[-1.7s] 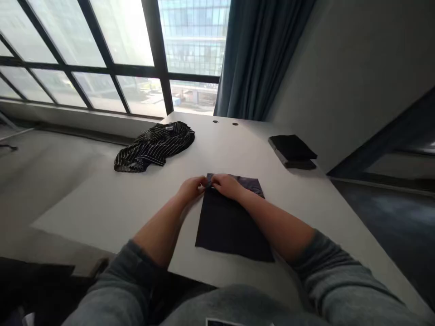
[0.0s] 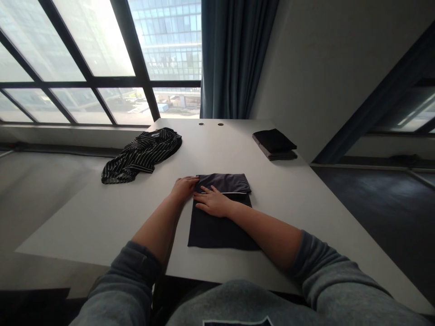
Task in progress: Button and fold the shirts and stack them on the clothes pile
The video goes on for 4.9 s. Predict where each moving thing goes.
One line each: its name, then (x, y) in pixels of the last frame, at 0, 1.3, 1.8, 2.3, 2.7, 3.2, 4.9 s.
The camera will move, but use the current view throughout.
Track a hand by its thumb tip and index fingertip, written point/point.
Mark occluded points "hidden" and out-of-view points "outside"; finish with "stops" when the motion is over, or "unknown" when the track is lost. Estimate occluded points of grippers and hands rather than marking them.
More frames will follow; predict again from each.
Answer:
left hand: (195, 184)/(202, 181) (195, 193)/(193, 194) (197, 195)/(195, 197) (195, 196)/(195, 198) (195, 188)/(195, 188) (199, 191)/(198, 193) (240, 177)/(243, 178)
right hand: (195, 206)/(191, 198) (203, 177)/(199, 178) (199, 178)/(196, 180) (199, 177)/(197, 179) (200, 177)/(196, 180) (202, 180)/(195, 182) (245, 191)/(245, 194)

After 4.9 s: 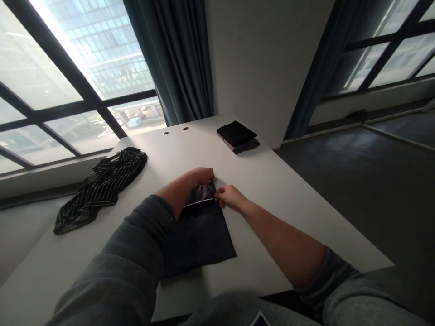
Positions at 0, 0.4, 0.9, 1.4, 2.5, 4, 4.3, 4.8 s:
dark gray shirt: (198, 226) (198, 228) (197, 229) (196, 229) (197, 223) (194, 224) (192, 226) (187, 212)
left hand: (209, 180)/(212, 180) (209, 180)/(212, 177) (213, 189)/(215, 182) (214, 193)/(214, 181) (178, 194)/(183, 188) (165, 268)/(172, 263) (157, 267)/(166, 262) (149, 221)/(154, 219)
right hand: (214, 195)/(215, 198) (217, 197)/(218, 199) (219, 195)/(217, 197) (220, 199)/(218, 203) (203, 192)/(197, 186) (233, 245)/(222, 247) (234, 247)/(223, 249) (220, 204)/(221, 205)

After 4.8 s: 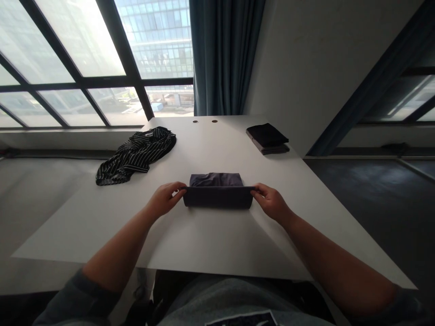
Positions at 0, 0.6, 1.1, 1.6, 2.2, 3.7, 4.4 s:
dark gray shirt: (217, 192) (217, 186) (217, 188) (218, 187) (217, 187) (216, 185) (217, 178)
left hand: (186, 190)/(187, 190) (192, 173)/(192, 175) (213, 181)/(215, 175) (204, 182)/(203, 173) (175, 175)/(178, 173) (195, 180)/(190, 176) (194, 179)/(192, 174)
right hand: (251, 191)/(249, 193) (241, 175)/(240, 176) (223, 180)/(221, 172) (229, 181)/(231, 171) (252, 174)/(246, 173) (232, 181)/(230, 170) (233, 171)/(225, 160)

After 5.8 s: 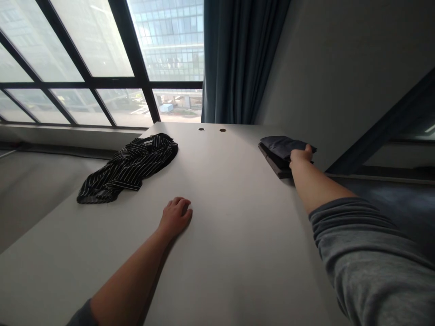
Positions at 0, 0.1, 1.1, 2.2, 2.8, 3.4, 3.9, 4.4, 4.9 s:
black shirt with white stripes: (128, 168) (128, 168) (128, 168) (126, 169) (136, 173) (155, 193) (159, 188) (163, 195) (180, 243)
left hand: (189, 209)/(189, 203) (189, 209)/(189, 204) (169, 199)/(169, 193) (144, 189)/(143, 186) (190, 207)/(191, 209) (239, 256)/(244, 245) (128, 198)/(119, 190) (93, 195)/(91, 192) (149, 274)/(157, 267)

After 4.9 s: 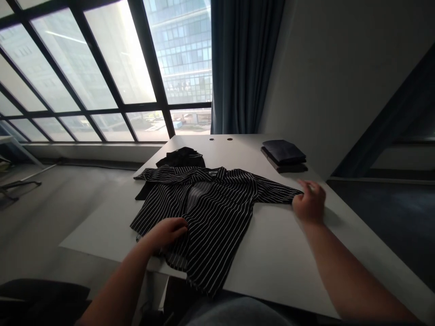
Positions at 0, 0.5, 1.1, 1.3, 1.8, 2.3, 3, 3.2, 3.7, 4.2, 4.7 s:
black shirt with white stripes: (204, 213) (209, 207) (212, 205) (213, 205) (213, 209) (212, 211) (213, 209) stops
left hand: (185, 229)/(188, 229) (198, 223)/(196, 208) (199, 234)/(199, 228) (194, 234)/(198, 231) (206, 255)/(207, 256) (209, 209)/(208, 208) (208, 202)/(208, 204) (209, 203)/(209, 203) (212, 200)/(212, 202) stops
right hand: (298, 193)/(296, 182) (252, 195)/(250, 189) (227, 227)/(224, 220) (223, 239)/(222, 236) (228, 250)/(228, 254) (217, 203)/(213, 203) (216, 204)/(213, 207) (219, 203)/(214, 203) stops

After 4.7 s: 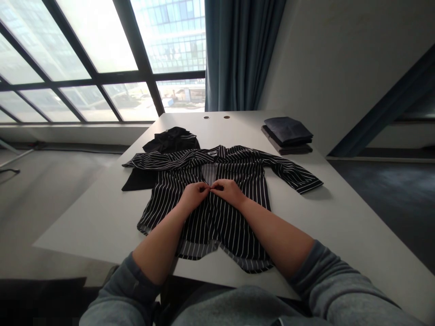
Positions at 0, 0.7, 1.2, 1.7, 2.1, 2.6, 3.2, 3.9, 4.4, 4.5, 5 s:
left hand: (208, 189)/(211, 190) (210, 189)/(211, 190) (209, 190)/(210, 192) (208, 189)/(208, 190) (208, 189)/(205, 187) (205, 192)/(206, 191) (203, 190)/(201, 185) (202, 186)/(200, 188) (201, 195)/(203, 192) (202, 195)/(204, 193) (211, 189)/(209, 190)
right hand: (212, 190)/(211, 189) (215, 189)/(212, 188) (215, 188)/(213, 188) (213, 187)/(213, 188) (211, 190)/(209, 189) (210, 192)/(207, 191) (210, 203)/(206, 204) (214, 189)/(209, 187) (217, 186)/(215, 188) (216, 186)/(214, 188) (213, 187)/(211, 189)

